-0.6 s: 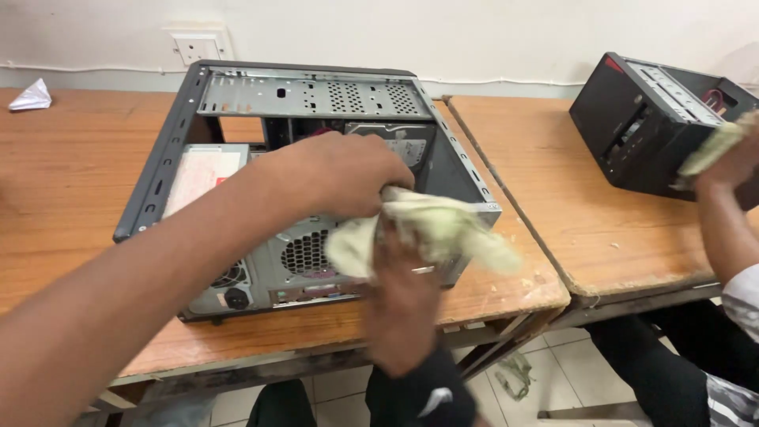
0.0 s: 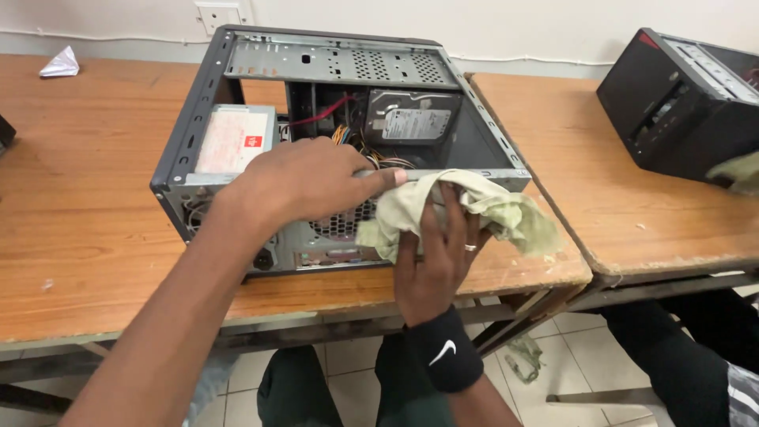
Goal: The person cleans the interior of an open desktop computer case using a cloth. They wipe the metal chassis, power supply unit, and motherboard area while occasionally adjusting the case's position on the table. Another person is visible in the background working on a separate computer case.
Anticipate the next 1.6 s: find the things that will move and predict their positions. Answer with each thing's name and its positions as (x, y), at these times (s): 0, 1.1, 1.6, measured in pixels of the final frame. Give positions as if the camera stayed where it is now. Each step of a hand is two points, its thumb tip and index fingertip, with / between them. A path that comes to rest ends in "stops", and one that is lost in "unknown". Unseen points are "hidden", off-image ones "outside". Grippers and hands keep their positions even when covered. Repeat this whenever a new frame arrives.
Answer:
pale green cleaning cloth: (457, 213) (352, 258) (445, 247)
left hand: (404, 178)/(363, 196) (380, 156)/(362, 169) (301, 131)/(303, 129)
right hand: (416, 227)/(427, 200) (336, 271)/(356, 240) (460, 259)/(459, 238)

